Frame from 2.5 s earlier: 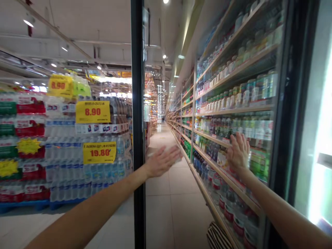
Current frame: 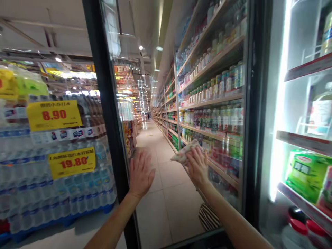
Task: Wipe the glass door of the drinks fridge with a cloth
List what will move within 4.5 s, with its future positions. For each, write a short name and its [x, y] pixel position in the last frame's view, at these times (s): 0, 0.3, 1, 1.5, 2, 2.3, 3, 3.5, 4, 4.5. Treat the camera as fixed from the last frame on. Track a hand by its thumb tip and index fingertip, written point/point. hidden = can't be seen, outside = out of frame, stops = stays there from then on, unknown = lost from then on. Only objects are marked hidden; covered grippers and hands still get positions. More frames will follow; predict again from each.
small pale cleaning cloth: [188, 152] [181, 155] [182, 167] [190, 170] [195, 166] [233, 153] [196, 156] [194, 155] [199, 150] [199, 146]
left hand: [152, 167]/[151, 155] [155, 168]/[153, 154] [162, 189]/[163, 173] [167, 192]/[169, 177] [166, 192]/[168, 177] [167, 192]/[168, 177] [160, 183]/[160, 167] [162, 180]/[160, 165] [157, 177]/[154, 161] [157, 177]/[154, 161]
right hand: [188, 162]/[184, 153] [181, 163]/[183, 155] [180, 177]/[177, 167] [189, 181]/[188, 167] [198, 175]/[193, 164] [226, 157]/[231, 146] [196, 166]/[194, 153] [194, 165]/[192, 152] [198, 161]/[195, 148] [198, 156]/[196, 143]

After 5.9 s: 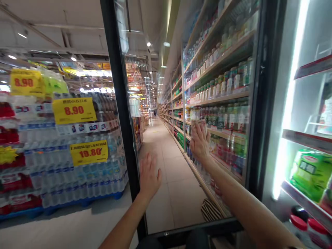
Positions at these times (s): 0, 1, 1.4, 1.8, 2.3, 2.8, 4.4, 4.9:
small pale cleaning cloth: [198, 129] [180, 139] [194, 137] [203, 131] [198, 136] [205, 132] [200, 134] [198, 133]
left hand: [157, 168]/[156, 154] [155, 167]/[155, 152] [162, 163]/[162, 149] [162, 159]/[161, 144] stops
right hand: [188, 144]/[186, 132] [184, 149]/[176, 140] [198, 146]/[193, 135] [204, 141]/[199, 130] [198, 148]/[191, 139] [204, 141]/[200, 130] [194, 146]/[191, 135] [192, 143]/[189, 132]

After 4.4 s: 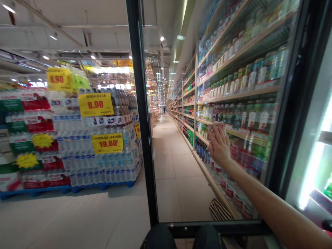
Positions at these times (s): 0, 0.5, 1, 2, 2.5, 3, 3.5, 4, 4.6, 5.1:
small pale cleaning cloth: [216, 131] [214, 130] [175, 142] [212, 125] [210, 132] [243, 122] [255, 126] [267, 128] [240, 112] [216, 122]
right hand: [209, 143]/[206, 132] [206, 140]/[204, 128] [178, 153]/[169, 145] [208, 135]/[207, 122] [212, 143]/[206, 134] [232, 130]/[234, 119] [243, 128]/[251, 116] [256, 127]/[268, 117] [228, 122]/[234, 108] [214, 131]/[211, 119]

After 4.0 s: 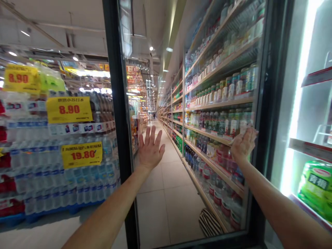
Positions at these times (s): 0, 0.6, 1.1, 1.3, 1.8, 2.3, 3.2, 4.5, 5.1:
small pale cleaning cloth: [248, 136] [223, 121] [201, 130] [223, 127] [224, 128] [193, 138] [176, 152] [176, 139] [180, 159]
left hand: [163, 144]/[161, 131] [163, 144]/[162, 132] [162, 145]/[162, 133] [162, 146]/[161, 133] [163, 146]/[161, 133] [162, 148]/[161, 135] [158, 155]/[160, 141] [150, 159]/[149, 145] [157, 160]/[158, 147]
right hand: [239, 135]/[249, 126] [213, 130]/[218, 117] [200, 140]/[197, 127] [212, 135]/[214, 122] [212, 137]/[218, 124] [190, 148]/[187, 136] [178, 160]/[168, 154] [173, 156]/[166, 145] [181, 167]/[172, 158]

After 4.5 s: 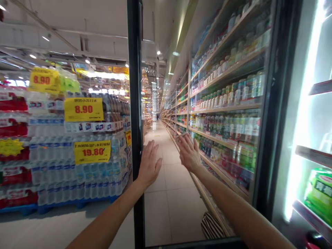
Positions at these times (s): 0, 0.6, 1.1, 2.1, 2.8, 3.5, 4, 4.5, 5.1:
small pale cleaning cloth: [184, 140] [186, 160] [196, 149] [218, 148] [241, 141] [260, 138] [236, 138] [210, 148] [163, 185]
left hand: [160, 158]/[160, 145] [165, 160]/[167, 147] [166, 159]/[167, 147] [166, 161]/[168, 149] [169, 163]/[169, 150] [182, 156]/[184, 144] [181, 156]/[183, 144] [174, 178]/[178, 167] [145, 206]/[152, 191]
right hand: [180, 157]/[174, 146] [188, 167]/[180, 158] [192, 159]/[187, 149] [209, 155]/[213, 142] [231, 147]/[233, 135] [248, 139]/[255, 130] [226, 146]/[231, 134] [203, 161]/[203, 148] [162, 193]/[153, 186]

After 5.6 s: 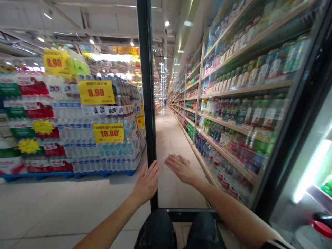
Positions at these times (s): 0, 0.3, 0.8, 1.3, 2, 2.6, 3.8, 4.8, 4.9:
small pale cleaning cloth: [174, 160] [188, 168] [209, 145] [249, 154] [254, 149] [244, 160] [181, 150] [199, 154] [210, 143]
left hand: [158, 179]/[162, 168] [167, 181]/[172, 170] [178, 173]/[183, 163] [189, 173]/[195, 165] [188, 167]/[192, 157] [187, 164]/[191, 152] [164, 174]/[169, 161] [171, 175]/[178, 164] [176, 174]/[184, 163]
right hand: [175, 170]/[166, 164] [188, 173]/[178, 169] [206, 156]/[200, 145] [237, 157]/[246, 147] [243, 154]/[249, 143] [237, 161]/[245, 151] [179, 162]/[172, 153] [199, 163]/[190, 157] [206, 158]/[200, 148]

